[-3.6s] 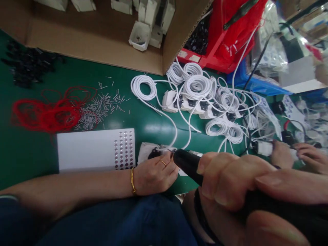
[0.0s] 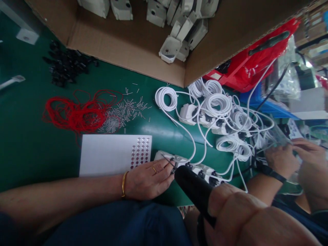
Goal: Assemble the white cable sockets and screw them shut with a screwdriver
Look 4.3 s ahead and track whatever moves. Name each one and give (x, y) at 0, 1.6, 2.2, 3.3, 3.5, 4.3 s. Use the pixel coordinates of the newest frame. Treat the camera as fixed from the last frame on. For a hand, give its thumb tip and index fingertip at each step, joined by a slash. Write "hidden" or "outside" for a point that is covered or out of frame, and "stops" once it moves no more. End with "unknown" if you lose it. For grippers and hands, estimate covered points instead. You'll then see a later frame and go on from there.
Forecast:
black electric screwdriver: (205, 197) hidden outside (260, 216) (232, 206) (233, 184)
white socket with coiled cable: (205, 172) (205, 172) (205, 172) (205, 172) (205, 172) (208, 162)
left hand: (168, 182)/(173, 176) (167, 183)/(176, 180) (181, 179)/(190, 157) (256, 143)/(266, 135) (276, 135)/(288, 129) (274, 127)/(275, 116)

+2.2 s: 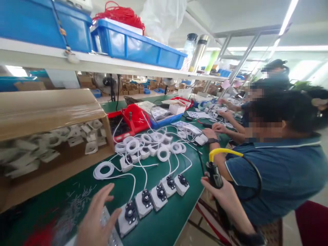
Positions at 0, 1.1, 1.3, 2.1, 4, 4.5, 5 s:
black electric screwdriver: (218, 188) (198, 170) (190, 183) (178, 171) hidden (148, 117) (153, 117)
white socket with coiled cable: (169, 186) (169, 186) (169, 186) (163, 174) hidden hidden hidden
left hand: (119, 203)/(115, 185) (160, 143)/(160, 137) (159, 135)/(160, 130) (156, 133)/(153, 130) (151, 142)/(158, 139) (150, 144)/(155, 141) (150, 144)/(154, 141)
right hand: (201, 177)/(204, 176) (191, 171)/(193, 166) (187, 184)/(188, 174) (178, 174)/(178, 165) unknown

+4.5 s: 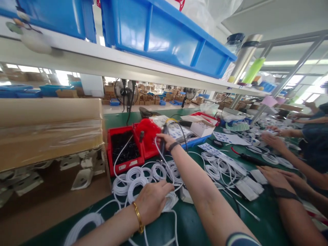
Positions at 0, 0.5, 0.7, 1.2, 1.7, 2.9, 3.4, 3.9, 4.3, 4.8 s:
black electric screwdriver: (163, 140) (172, 142) (169, 144) (169, 144) (168, 144) (317, 204) outside hidden outside hidden
left hand: (165, 198)/(175, 192) (166, 198)/(173, 191) (166, 193)/(172, 187) (156, 138)/(160, 134) (167, 129)/(165, 126) outside outside outside outside outside/(92, 237)
right hand: (157, 132)/(155, 134) (166, 134)/(164, 135) (164, 134)/(161, 136) (165, 135)/(163, 138) (163, 134)/(163, 137) (291, 176)/(288, 181) outside outside outside unknown

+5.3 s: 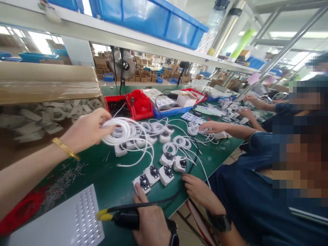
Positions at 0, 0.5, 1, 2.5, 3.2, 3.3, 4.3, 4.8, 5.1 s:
black electric screwdriver: (128, 218) (149, 194) (170, 173) (161, 154) (164, 155) (167, 157) (172, 139) (174, 133) (174, 132)
white socket with coiled cable: (142, 184) (162, 172) (182, 161) hidden hidden hidden hidden hidden hidden
white socket with coiled cable: (167, 174) (167, 174) (194, 175) hidden hidden hidden hidden hidden hidden
left hand: (117, 128)/(111, 123) (176, 123)/(174, 124) (184, 124)/(183, 123) (127, 129)/(125, 124) (132, 130)/(136, 125) (143, 127)/(145, 123) (130, 143)/(131, 139) (126, 181)/(130, 161) (114, 181)/(110, 165)
right hand: (142, 228)/(133, 196) (159, 207)/(158, 175) (228, 175)/(220, 159) (158, 160)/(162, 147) (166, 157)/(166, 145) (172, 149)/(170, 142) unknown

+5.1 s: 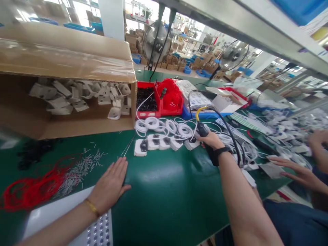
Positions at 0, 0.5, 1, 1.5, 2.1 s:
black electric screwdriver: (208, 144) (209, 142) (204, 148) (197, 162) (201, 162)
white socket with coiled cable: (141, 147) (144, 147) (155, 144) (142, 146) (144, 147)
white socket with coiled cable: (154, 141) (154, 141) (166, 142) (161, 143) (156, 144)
white socket with coiled cable: (192, 143) (192, 144) (187, 148) (178, 154) hidden
left hand: (130, 184)/(129, 164) (149, 156)/(161, 141) (160, 152)/(160, 138) (166, 153)/(170, 147) (189, 152)/(187, 153)

